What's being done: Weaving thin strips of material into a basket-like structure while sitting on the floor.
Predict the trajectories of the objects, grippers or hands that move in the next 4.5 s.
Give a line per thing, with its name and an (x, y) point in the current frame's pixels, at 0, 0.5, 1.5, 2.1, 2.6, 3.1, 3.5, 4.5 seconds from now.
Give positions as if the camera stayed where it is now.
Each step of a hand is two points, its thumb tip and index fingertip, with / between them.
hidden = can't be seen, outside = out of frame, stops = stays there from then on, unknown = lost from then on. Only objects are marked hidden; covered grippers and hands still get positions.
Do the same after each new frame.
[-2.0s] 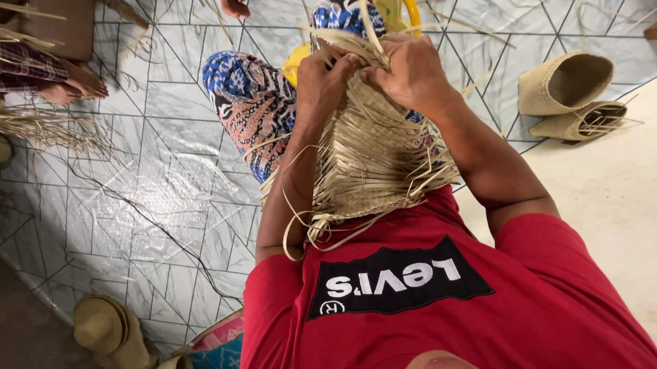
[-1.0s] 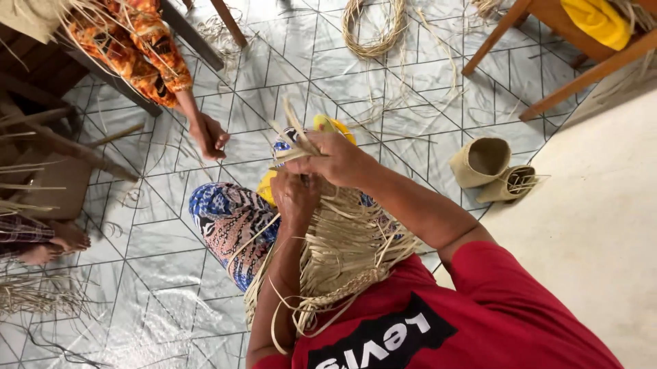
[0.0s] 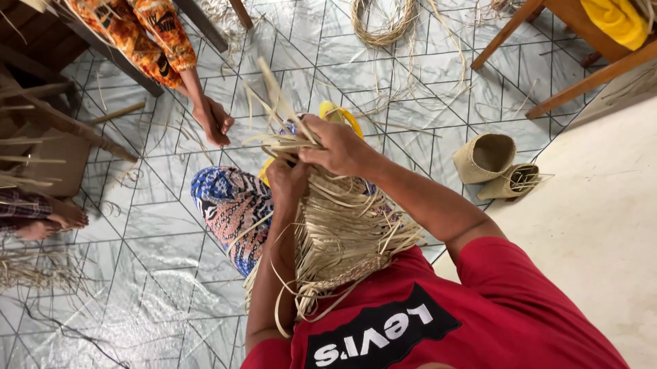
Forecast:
left hand: (316, 152)/(311, 163) (311, 162)/(309, 153) (303, 152)/(303, 154) (311, 155)/(305, 148) (306, 152)/(306, 151) (299, 149)/(305, 152) (311, 161)/(283, 150) (318, 152)/(309, 147)
right hand: (301, 159)/(302, 139) (329, 166)/(332, 139) (329, 154)/(326, 152) (289, 136)/(295, 135) (268, 138)/(291, 126) (327, 150)/(313, 134) (335, 146)/(322, 134) (324, 148)/(318, 144)

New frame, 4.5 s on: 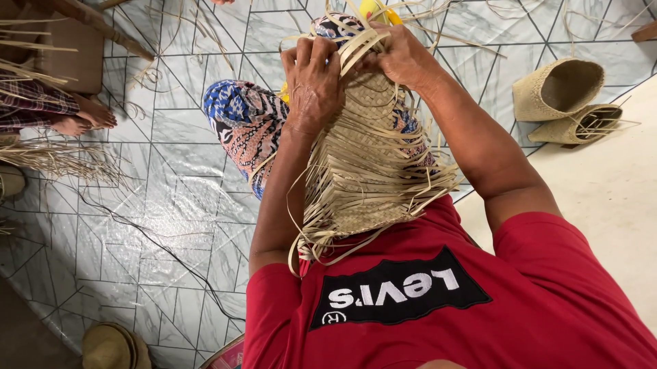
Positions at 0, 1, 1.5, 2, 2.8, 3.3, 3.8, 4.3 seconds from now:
partly woven straw basket: (368, 156) (365, 147) (361, 141) (360, 138) (364, 146) (365, 144) (361, 137) (353, 130)
left hand: (349, 64)/(338, 55) (314, 129)/(310, 132) (313, 134)/(305, 131) (321, 126)/(314, 129) (314, 129)/(314, 137) (313, 127)/(311, 132) (308, 118)/(307, 127) (315, 106)/(300, 104)
right hand: (357, 59)/(350, 52) (372, 56)/(365, 44) (370, 49)/(365, 39) (368, 51)/(363, 40) (364, 57)/(357, 43) (380, 56)/(368, 30) (391, 36)/(383, 24) (403, 11)/outside

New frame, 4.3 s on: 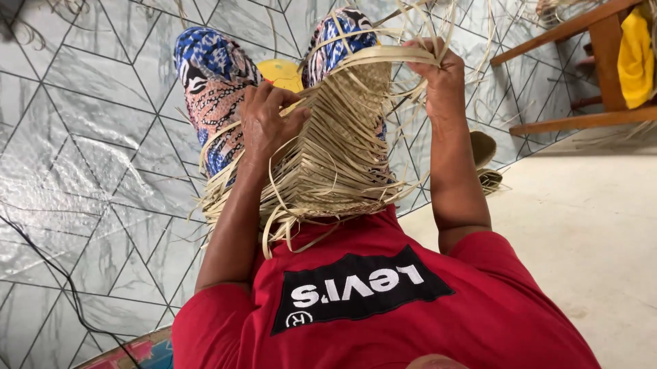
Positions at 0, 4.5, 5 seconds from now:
right hand: (407, 61)/(411, 47) (383, 68)/(384, 67) (388, 73)/(388, 75)

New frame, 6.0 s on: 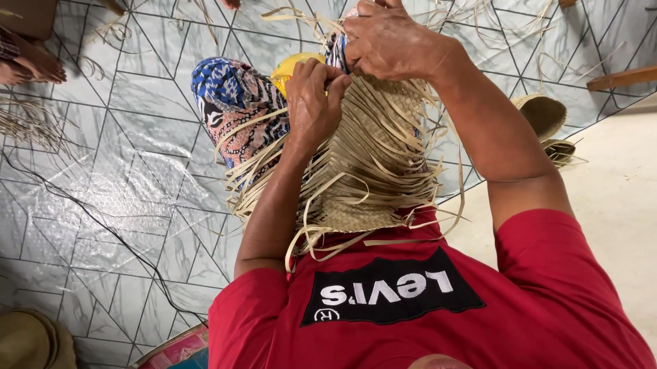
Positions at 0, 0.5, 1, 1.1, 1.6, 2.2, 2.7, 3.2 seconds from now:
left hand: (345, 77)/(340, 84) (346, 85)/(338, 94) (348, 83)/(349, 80) (354, 77)/(353, 81) (355, 80)/(352, 88) (360, 76)/(351, 86) (365, 70)/(362, 72) (360, 40)/(340, 36)
right hand: (358, 64)/(361, 67) (357, 72)/(358, 76) (391, 62)/(401, 64) (387, 75)/(392, 67) (380, 73)/(383, 54) (372, 81)/(378, 71) (386, 68)/(380, 59) (381, 69)/(379, 66)

